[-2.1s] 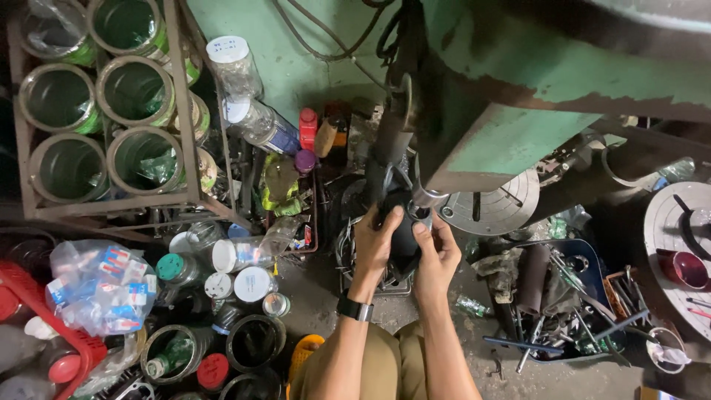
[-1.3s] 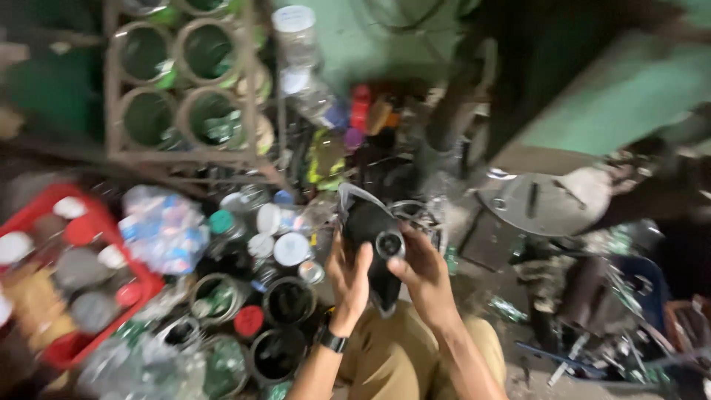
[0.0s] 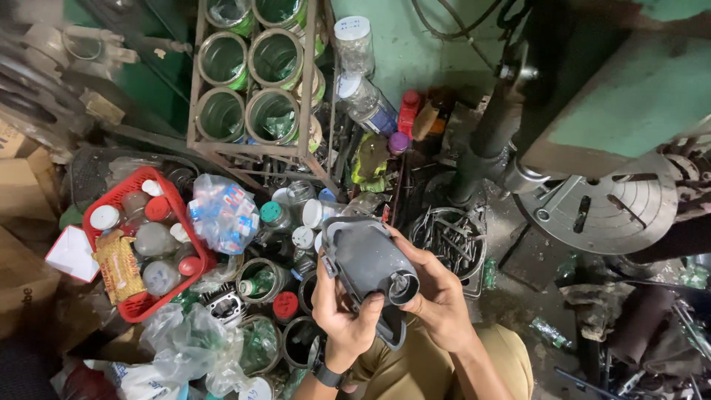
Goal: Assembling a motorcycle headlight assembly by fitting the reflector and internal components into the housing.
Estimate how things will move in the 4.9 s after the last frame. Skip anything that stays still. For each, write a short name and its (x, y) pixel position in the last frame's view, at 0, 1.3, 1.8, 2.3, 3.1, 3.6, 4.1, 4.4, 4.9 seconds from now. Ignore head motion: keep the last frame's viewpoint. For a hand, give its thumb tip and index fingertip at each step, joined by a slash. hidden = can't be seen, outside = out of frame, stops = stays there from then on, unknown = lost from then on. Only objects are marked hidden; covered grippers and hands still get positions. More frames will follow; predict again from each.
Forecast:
dark gray headlight reflector: (369, 267) (484, 225) (490, 225) (489, 226) (496, 226) (495, 227) (475, 229) (394, 251) (359, 298)
left hand: (378, 296)/(325, 245) (464, 205)/(458, 197) (474, 207)/(460, 193) (473, 208)/(456, 197) (481, 207)/(466, 194) (478, 209)/(463, 199) (454, 211)/(438, 201) (371, 244)/(364, 219) (330, 318)/(306, 270)
right hand: (400, 304)/(397, 243) (508, 238)/(519, 227) (519, 234)/(526, 226) (519, 234)/(526, 227) (526, 238)/(534, 234) (525, 236)/(534, 231) (502, 238)/(506, 229) (434, 269)/(444, 239) (400, 309)/(411, 263)

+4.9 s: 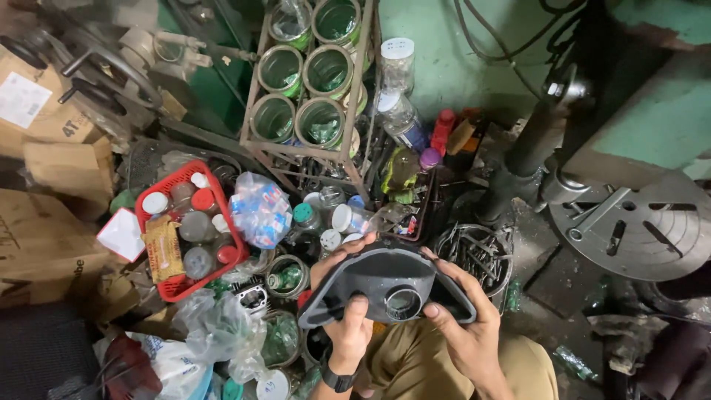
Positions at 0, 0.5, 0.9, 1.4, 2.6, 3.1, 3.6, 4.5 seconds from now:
dark gray headlight reflector: (388, 289) (395, 296) (401, 293) (406, 292) (434, 273) (498, 247) (518, 236) (520, 235)
left hand: (361, 301)/(342, 256) (369, 315)/(347, 265) (376, 310)/(356, 262) (382, 305)/(363, 258) (427, 271)/(405, 237) (480, 229)/(479, 219) (504, 220)/(500, 206) (506, 218)/(500, 205)
right hand: (425, 306)/(439, 264) (432, 315)/(446, 271) (435, 315)/(453, 272) (440, 315)/(458, 273) (469, 290)/(476, 260) (514, 264)/(530, 254) (533, 254)/(553, 243) (533, 252)/(555, 243)

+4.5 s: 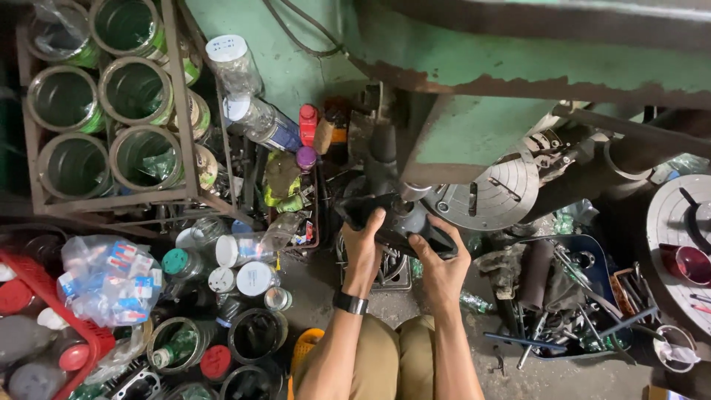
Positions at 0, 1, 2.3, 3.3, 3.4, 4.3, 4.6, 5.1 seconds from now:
dark gray headlight reflector: (397, 223) (395, 222) (400, 223) (397, 226) (397, 225) (343, 297) (350, 301) (385, 255)
left hand: (379, 211)/(373, 197) (378, 211)/(372, 199) (385, 211)/(377, 196) (380, 214)/(371, 197) (380, 213)/(371, 198) (342, 324)/(305, 282) (354, 333)/(313, 287) (399, 295)/(357, 249)
right hand: (411, 237)/(427, 220) (412, 236)/(424, 219) (415, 238)/(432, 221) (414, 239)/(429, 222) (413, 238)/(428, 221) (378, 295)/(365, 259) (386, 298)/(372, 253) (410, 248)/(398, 240)

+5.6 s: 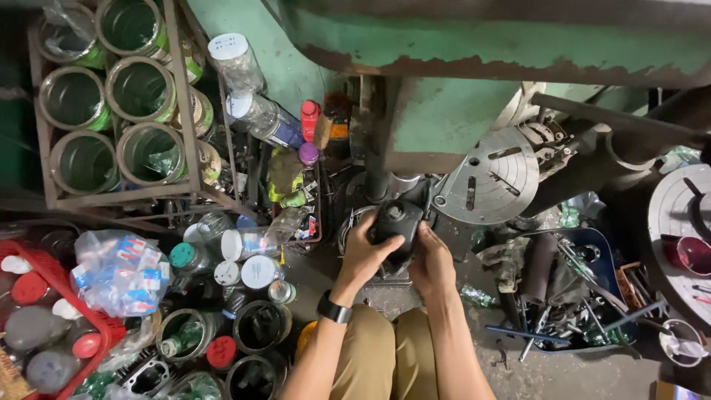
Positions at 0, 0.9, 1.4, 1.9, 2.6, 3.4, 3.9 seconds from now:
dark gray headlight reflector: (397, 227) (403, 220) (406, 220) (406, 220) (409, 219) (407, 221) (380, 231)
left hand: (402, 239)/(391, 210) (405, 225)/(400, 201) (408, 226)/(404, 206) (406, 227)/(402, 201) (410, 226)/(404, 197) (408, 228)/(405, 201) (382, 240)/(367, 216)
right hand: (423, 223)/(412, 218) (429, 218)/(418, 207) (432, 220)/(421, 209) (431, 220)/(420, 210) (434, 220)/(421, 209) (435, 223)/(422, 211) (405, 229)/(392, 227)

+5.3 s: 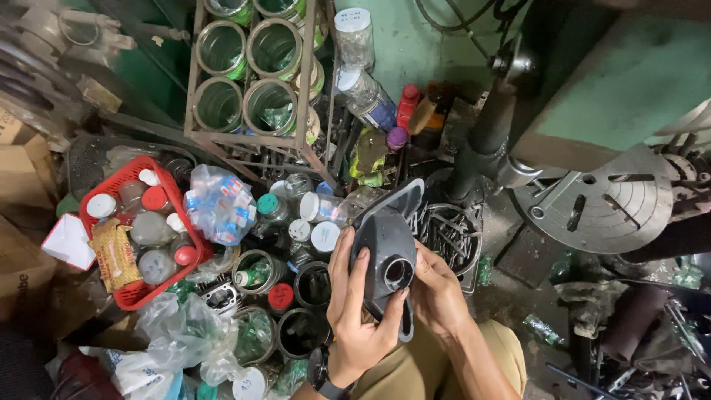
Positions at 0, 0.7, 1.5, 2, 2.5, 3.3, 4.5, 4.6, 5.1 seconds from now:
dark gray headlight reflector: (387, 256) (393, 261) (397, 265) (405, 267) (410, 258) (331, 288) (375, 287) (376, 291) (325, 311)
left hand: (399, 286)/(365, 246) (399, 295)/(364, 247) (399, 295)/(371, 240) (398, 286)/(388, 238) (406, 300)/(395, 246) (292, 311)/(365, 283) (388, 318)/(340, 270) (386, 323)/(337, 277) (288, 314)/(331, 296)
right hand: (417, 254)/(393, 234) (420, 263)/(403, 247) (424, 270)/(414, 254) (429, 272)/(416, 256) (423, 278)/(418, 264) (406, 305)/(415, 291) unknown

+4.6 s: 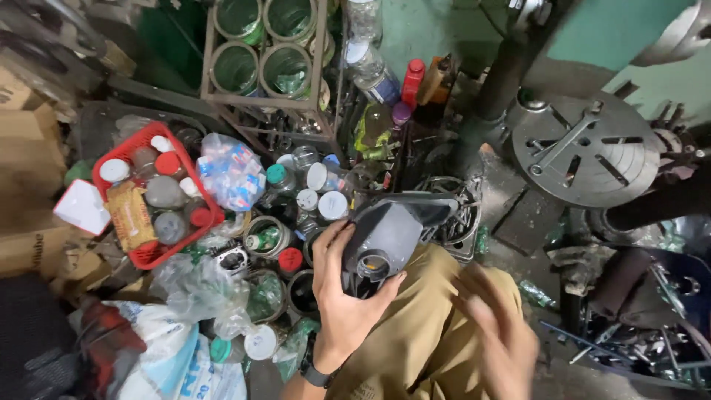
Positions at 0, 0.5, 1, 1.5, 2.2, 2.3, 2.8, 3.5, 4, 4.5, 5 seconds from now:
dark gray headlight reflector: (388, 240) (335, 266) (335, 263) (338, 257) (332, 263) (336, 264) (344, 263) (356, 270) (344, 279) (357, 281) (358, 291)
left hand: (396, 270)/(352, 225) (300, 271)/(339, 256) (307, 285)/(350, 251) (325, 289)/(343, 250) (297, 274)/(356, 242) (303, 278)/(360, 245) (327, 297)/(337, 255) (330, 291)/(361, 263) (307, 284)/(366, 263) (322, 290)/(378, 269) (324, 306)/(381, 275)
right hand: (478, 307)/(475, 282) (363, 247)/(359, 242) (352, 311)/(351, 292) (360, 305)/(358, 289) (521, 265)/(520, 250) (463, 289)/(479, 245) (362, 312)/(358, 290) (384, 319)/(386, 303) unknown

